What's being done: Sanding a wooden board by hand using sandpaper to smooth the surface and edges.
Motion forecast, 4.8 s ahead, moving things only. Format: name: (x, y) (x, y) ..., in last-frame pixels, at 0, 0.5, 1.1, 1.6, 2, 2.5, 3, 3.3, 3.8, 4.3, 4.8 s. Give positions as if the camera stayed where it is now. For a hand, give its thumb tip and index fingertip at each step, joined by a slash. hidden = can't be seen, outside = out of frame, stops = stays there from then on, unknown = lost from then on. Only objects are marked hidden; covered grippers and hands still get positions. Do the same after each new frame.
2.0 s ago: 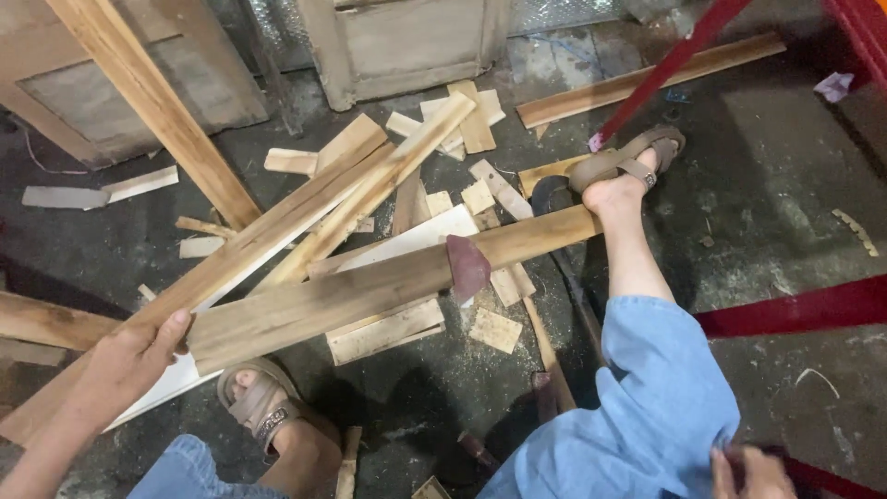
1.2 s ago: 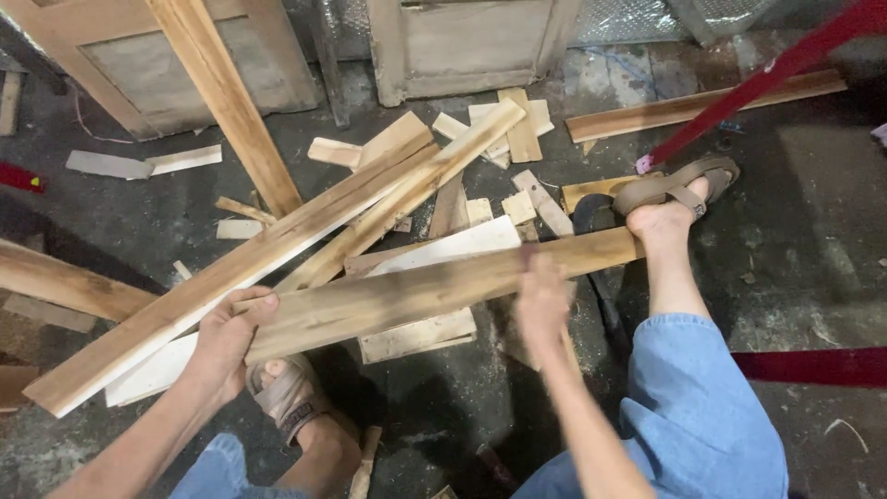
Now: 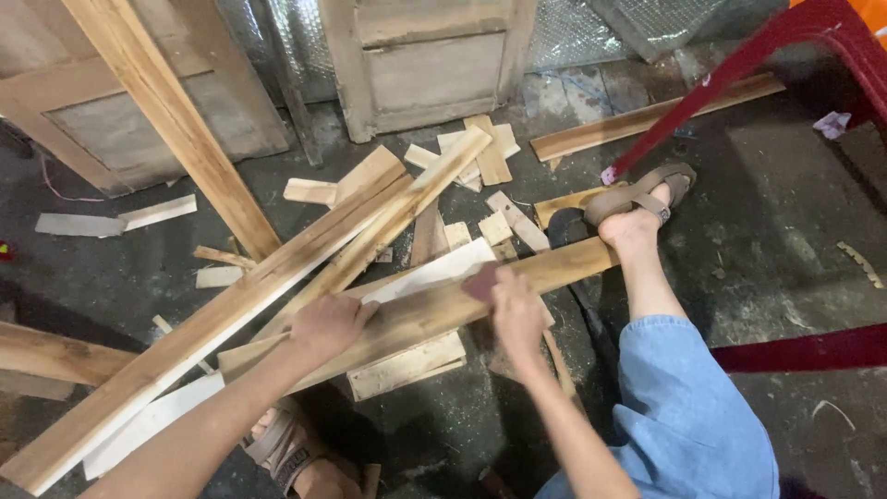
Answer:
long light-brown wooden board: (423, 313) (417, 319) (421, 314) (413, 318) (384, 334) (373, 349) (372, 355) (371, 350) stops
folded maroon sandpaper: (481, 284) (467, 294) (531, 255) (497, 278) (510, 276) (485, 281) (517, 263) (493, 277) (522, 261) stops
left hand: (371, 307)/(351, 326) (410, 321)/(389, 313) (409, 316)/(388, 306) (399, 320)/(374, 317) (379, 332)/(350, 321) (362, 356)/(328, 353) (364, 360)/(324, 365) (366, 357)/(325, 363) (368, 357)/(323, 367) (367, 357)/(324, 368) (359, 357)/(333, 350)
right hand: (490, 292)/(492, 270) (484, 302)/(464, 293) (535, 287)/(524, 250) (515, 301)/(494, 272) (510, 320)/(512, 275) (500, 318)/(482, 276) (513, 278)/(514, 252) (511, 312)/(497, 268) (536, 299)/(517, 254) (539, 299)/(522, 249) (532, 299)/(520, 257)

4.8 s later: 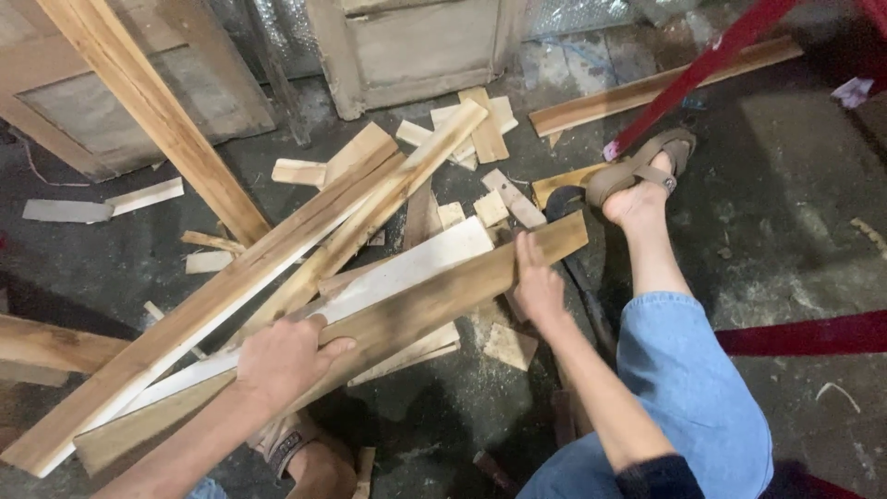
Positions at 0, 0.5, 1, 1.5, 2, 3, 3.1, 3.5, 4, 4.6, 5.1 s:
folded maroon sandpaper: (521, 241) (472, 263) (499, 250) (518, 242) (488, 259) (485, 255) (501, 249) (511, 248) (474, 289) (366, 349) (393, 334)
left hand: (347, 345)/(321, 337) (349, 342)/(320, 333) (347, 342)/(321, 332) (348, 341)/(321, 336) (346, 341)/(318, 336) (345, 343)/(316, 338) (345, 343)/(316, 339) (344, 344)/(318, 339) (348, 331)/(313, 351) (351, 329)/(312, 361) (356, 331)/(331, 337)
right hand: (530, 281)/(518, 237) (493, 294)/(470, 256) (512, 299)/(495, 252) (519, 283)/(510, 236) (499, 300)/(487, 254) (498, 300)/(479, 254) (502, 294)/(487, 244) (508, 287)/(493, 248) (474, 338)/(463, 293) (398, 386)/(375, 351) (430, 371)/(395, 331)

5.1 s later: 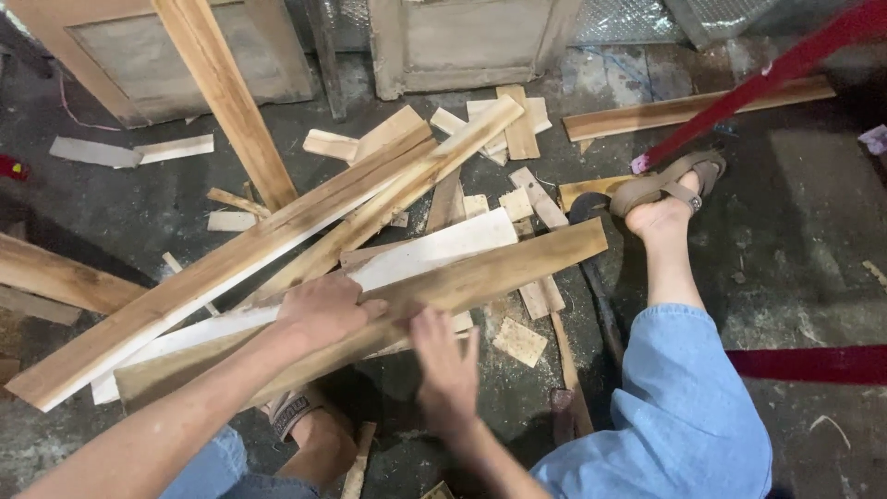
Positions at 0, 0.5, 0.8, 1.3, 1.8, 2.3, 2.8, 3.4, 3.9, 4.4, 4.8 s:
long light-brown wooden board: (380, 312) (384, 312) (388, 313) (407, 311) (349, 304) (348, 340) (356, 333) stops
folded maroon sandpaper: (414, 315) (482, 284) (505, 280) (496, 286) (504, 293) (429, 307) (470, 277) (562, 213) (506, 244) (474, 268) (454, 265)
left hand: (384, 306)/(354, 309) (377, 306)/(354, 304) (370, 322)/(346, 316) (438, 302)/(424, 292) (363, 297)/(330, 289) (354, 331)/(335, 338) (363, 324)/(344, 333) (362, 323)/(340, 333) (364, 323)/(342, 332) stops
right hand: (446, 356)/(419, 311) (499, 331)/(485, 281) (507, 336)/(507, 276) (505, 327)/(497, 283) (516, 334)/(506, 285) (459, 330)/(431, 307) (499, 306)/(476, 275) (563, 265)/(553, 221) (528, 282)/(512, 247) (503, 298)/(481, 266) (484, 289)/(461, 264)

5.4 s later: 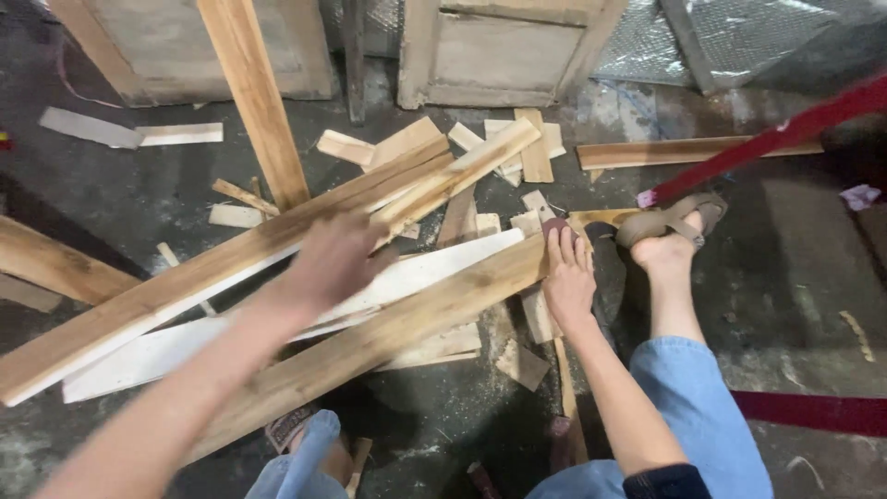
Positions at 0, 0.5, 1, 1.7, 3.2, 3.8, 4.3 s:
long light-brown wooden board: (367, 344) (369, 345) (341, 369) (343, 363) (332, 370) (337, 380) (334, 380)
folded maroon sandpaper: (556, 231) (557, 235) (551, 252) (501, 281) (588, 281) (585, 348) (566, 335)
left hand: (388, 260)/(381, 241) (494, 307)/(473, 261) (475, 318)/(449, 288) (474, 320)/(451, 288) (438, 333)/(427, 312) (532, 305)/(516, 320) (523, 307)/(508, 328)
right hand: (555, 274)/(553, 230) (560, 277)/(552, 235) (559, 290)/(549, 249) (513, 317)/(500, 282) (588, 322)/(599, 276) (584, 385)/(596, 335) (587, 371)/(586, 328)

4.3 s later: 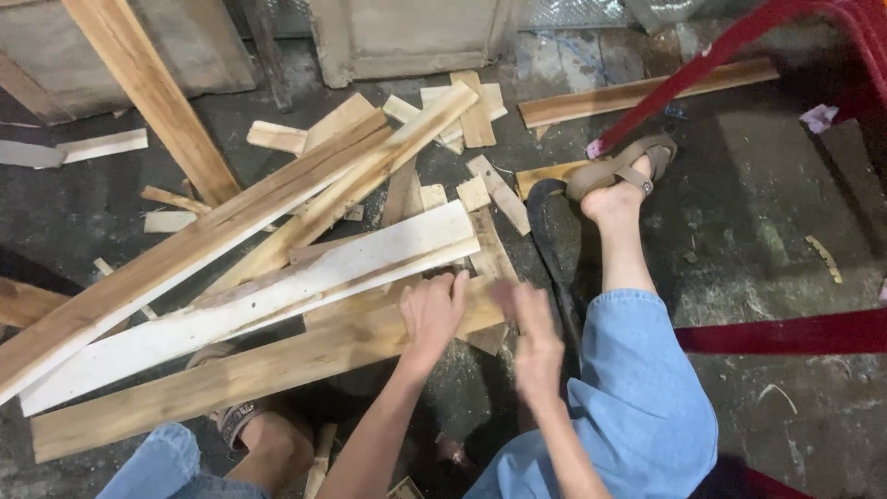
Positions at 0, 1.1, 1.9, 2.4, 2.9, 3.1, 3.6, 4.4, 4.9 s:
long light-brown wooden board: (277, 366) (268, 371) (268, 378) (267, 374) (271, 386) (262, 383) (272, 385) (268, 392) (254, 378)
folded maroon sandpaper: (503, 295) (502, 299) (495, 296) (485, 308) (493, 301) (485, 325) (481, 303) (481, 302) (473, 315)
left hand: (463, 273)/(454, 296) (455, 281)/(446, 304) (459, 293)/(451, 317) (454, 295)/(447, 316) (463, 306)/(452, 335) (447, 291)/(436, 324) (454, 305)/(444, 327) (453, 306)/(444, 335) (443, 292)/(432, 312)
right hand: (527, 328)/(520, 286) (514, 310)/(506, 285) (492, 296)/(493, 285) (481, 306)/(485, 286) (492, 305)/(491, 296) (485, 320)/(486, 309) (474, 300)/(480, 288) (481, 314)/(488, 292) (478, 324)/(473, 296)

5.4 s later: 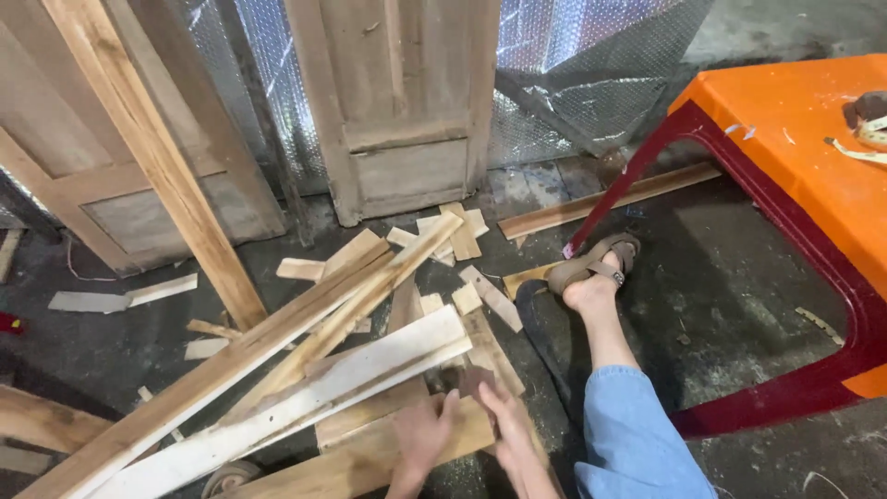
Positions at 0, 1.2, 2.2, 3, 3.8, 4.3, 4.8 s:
long light-brown wooden board: (319, 475) (322, 476) (324, 485) (305, 487) (302, 490) (316, 485) (353, 474)
folded maroon sandpaper: (475, 383) (473, 391) (481, 391) (487, 371) (482, 372) (497, 377) (500, 372)
left hand: (452, 396)/(447, 419) (443, 389)/(442, 407) (450, 398)/(450, 416) (448, 388)/(445, 414) (453, 373)/(458, 406) (461, 374)/(465, 399) (471, 446)/(485, 368)
right hand: (478, 397)/(473, 382) (470, 398)/(474, 378) (474, 397)/(477, 375) (489, 375)/(491, 360) (477, 408)/(465, 401) (501, 389)/(487, 373) (505, 374)/(486, 366)

